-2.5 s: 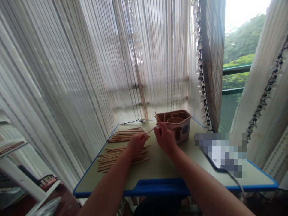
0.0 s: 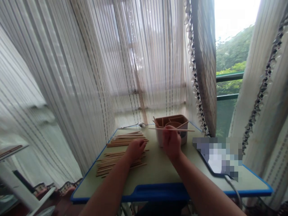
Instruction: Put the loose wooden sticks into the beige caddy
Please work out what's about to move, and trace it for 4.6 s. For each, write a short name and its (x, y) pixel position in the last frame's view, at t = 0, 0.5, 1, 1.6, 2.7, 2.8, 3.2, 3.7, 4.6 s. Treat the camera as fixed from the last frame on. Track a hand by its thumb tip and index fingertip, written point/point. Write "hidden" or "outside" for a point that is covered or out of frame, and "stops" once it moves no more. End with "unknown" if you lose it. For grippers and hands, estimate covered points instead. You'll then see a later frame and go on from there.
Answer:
thin wooden stick: (171, 130) (171, 121) (161, 123) hidden hidden hidden hidden hidden hidden
left hand: (146, 142)/(146, 146) (145, 143)/(144, 147) (143, 141)/(143, 145) (140, 151)/(146, 149) (142, 145)/(145, 144) (142, 145)/(146, 144) (142, 144)/(146, 144) stops
right hand: (164, 131)/(163, 130) (165, 123)/(167, 125) (159, 126)/(160, 121) (151, 144)/(150, 144) (153, 136)/(152, 137) (153, 134)/(153, 135) (154, 133)/(153, 130) (152, 135)/(152, 132) (155, 132)/(153, 134)

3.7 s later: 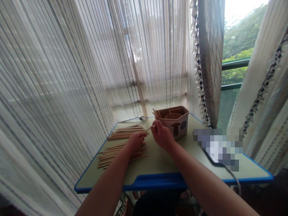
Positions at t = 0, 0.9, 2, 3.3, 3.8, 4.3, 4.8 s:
thin wooden stick: (149, 128) (151, 127) (160, 124) (177, 117) (174, 116) (184, 114) (173, 111)
right hand: (152, 127)/(152, 125) (155, 124)/(153, 127) (162, 120)/(162, 125) (172, 118)/(171, 117) (173, 117)/(172, 119) (181, 116)/(179, 114) (172, 115)/(170, 114)

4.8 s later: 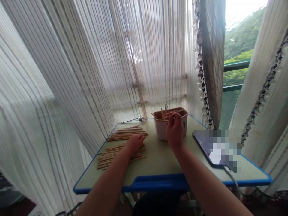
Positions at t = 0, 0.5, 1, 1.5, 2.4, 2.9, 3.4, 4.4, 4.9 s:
thin wooden stick: (172, 113) (165, 114) (164, 114) (164, 114) (163, 115) hidden hidden hidden hidden
right hand: (171, 117)/(169, 115) (166, 117)/(164, 115) (164, 118)/(163, 117) (164, 119)/(163, 117) (163, 121)/(163, 116) (163, 121)/(161, 120) (158, 126)/(156, 125) (160, 124)/(158, 123) (161, 123)/(159, 123)

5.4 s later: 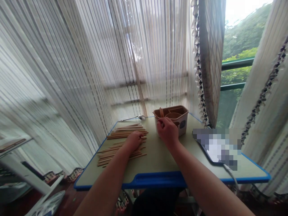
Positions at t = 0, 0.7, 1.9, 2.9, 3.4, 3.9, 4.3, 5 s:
left hand: (140, 138)/(144, 137) (140, 137)/(143, 137) (141, 132)/(143, 126) (141, 135)/(144, 135) (142, 137)/(145, 136) (144, 139)/(145, 139) (144, 132)/(146, 131) (145, 132)/(146, 130)

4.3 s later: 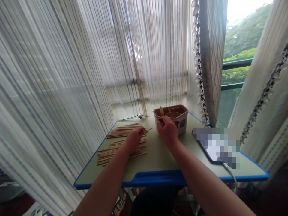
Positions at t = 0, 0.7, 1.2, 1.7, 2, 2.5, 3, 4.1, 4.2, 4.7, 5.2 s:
thin wooden stick: (140, 133) (139, 133) (139, 133) (141, 130) (143, 129) (146, 127) (146, 126) (149, 125) stops

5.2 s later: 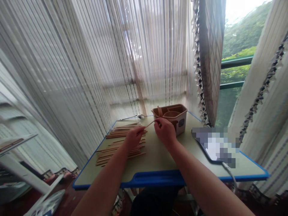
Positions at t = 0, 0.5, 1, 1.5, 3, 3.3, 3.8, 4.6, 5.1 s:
thin wooden stick: (148, 125) (149, 125) (148, 125) (155, 121) (167, 111) stops
left hand: (144, 131)/(147, 128) (144, 131)/(147, 128) (144, 130)/(147, 127) (144, 129)/(146, 128) (143, 131)/(145, 129) (143, 132)/(145, 130) (140, 138)/(144, 135) (139, 136)/(144, 134) (141, 138)/(143, 138)
right hand: (157, 122)/(154, 122) (157, 122)/(154, 122) (156, 122)/(153, 120) (166, 117)/(163, 115) (165, 113)/(165, 111) (166, 114)/(164, 109) (149, 130)/(148, 128) (148, 138)/(146, 135) (149, 137)/(148, 136)

